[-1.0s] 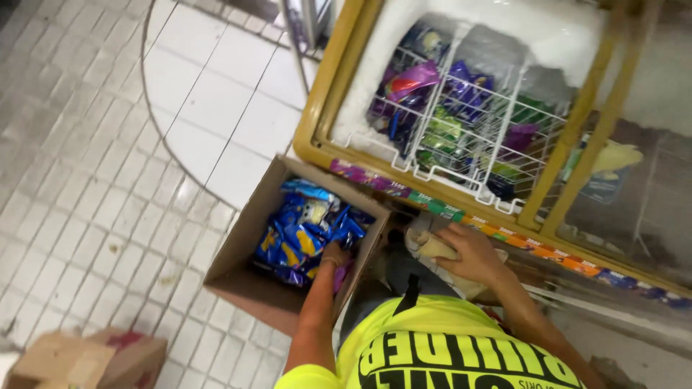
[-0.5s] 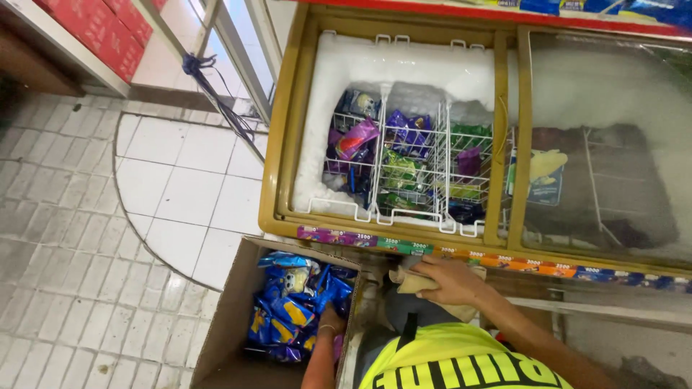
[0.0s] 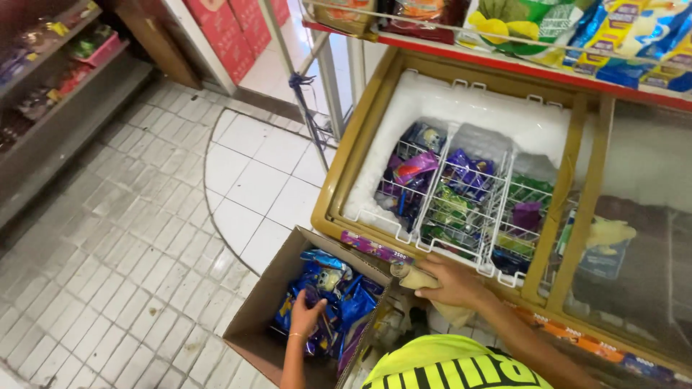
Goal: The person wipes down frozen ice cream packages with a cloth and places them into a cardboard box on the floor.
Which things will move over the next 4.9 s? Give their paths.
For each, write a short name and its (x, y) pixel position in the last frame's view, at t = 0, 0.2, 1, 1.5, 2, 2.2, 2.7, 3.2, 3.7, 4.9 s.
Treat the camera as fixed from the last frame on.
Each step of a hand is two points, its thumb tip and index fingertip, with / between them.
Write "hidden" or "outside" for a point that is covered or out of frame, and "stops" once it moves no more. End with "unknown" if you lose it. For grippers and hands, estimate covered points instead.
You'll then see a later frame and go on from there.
beige cloth: (424, 284) (401, 283) (353, 294) (364, 307) (384, 340) (382, 316) (367, 281) (383, 338) (379, 284) (443, 308)
purple-blue wrapped ice cream bar: (316, 308) (301, 318) (335, 309) (326, 294) (320, 294) (330, 295) (344, 306) (328, 289) (340, 298) (368, 237)
left hand: (323, 303)/(310, 291) (292, 300)/(291, 291) (311, 281)/(316, 268) (307, 276)/(312, 267) (300, 275)/(302, 269) (316, 272)/(318, 268) (323, 268)/(333, 263) (315, 272)/(316, 267) (326, 270)/(329, 268) (349, 213)/(351, 221)
right hand: (421, 293)/(417, 266) (395, 294)/(388, 262) (343, 306)/(330, 270) (358, 320)/(339, 289) (392, 356)/(364, 332) (377, 329)/(358, 304) (358, 294)/(350, 260) (382, 351)/(358, 324) (369, 298)/(361, 267) (442, 321)/(434, 297)

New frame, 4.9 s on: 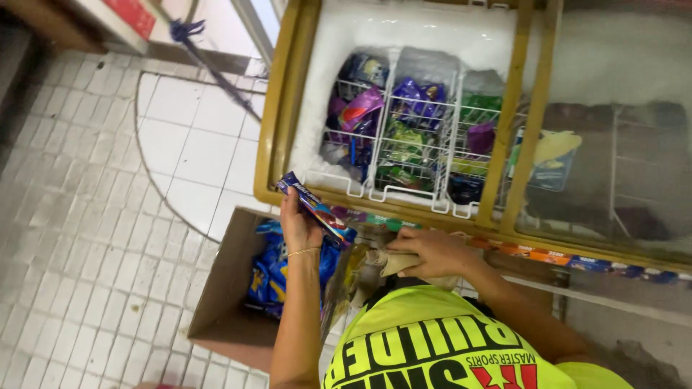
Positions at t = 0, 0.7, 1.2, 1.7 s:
beige cloth: (402, 263) (510, 237) (501, 236) (395, 241)
purple-blue wrapped ice cream bar: (317, 210) (418, 160) (427, 167) hidden
left hand: (290, 190)/(295, 197) (408, 146)/(402, 151) (443, 172)/(423, 167) (243, 271)/(240, 270)
right hand: (402, 276)/(393, 254) (497, 247)/(504, 225) (490, 244)/(493, 220) (395, 257)/(383, 229)

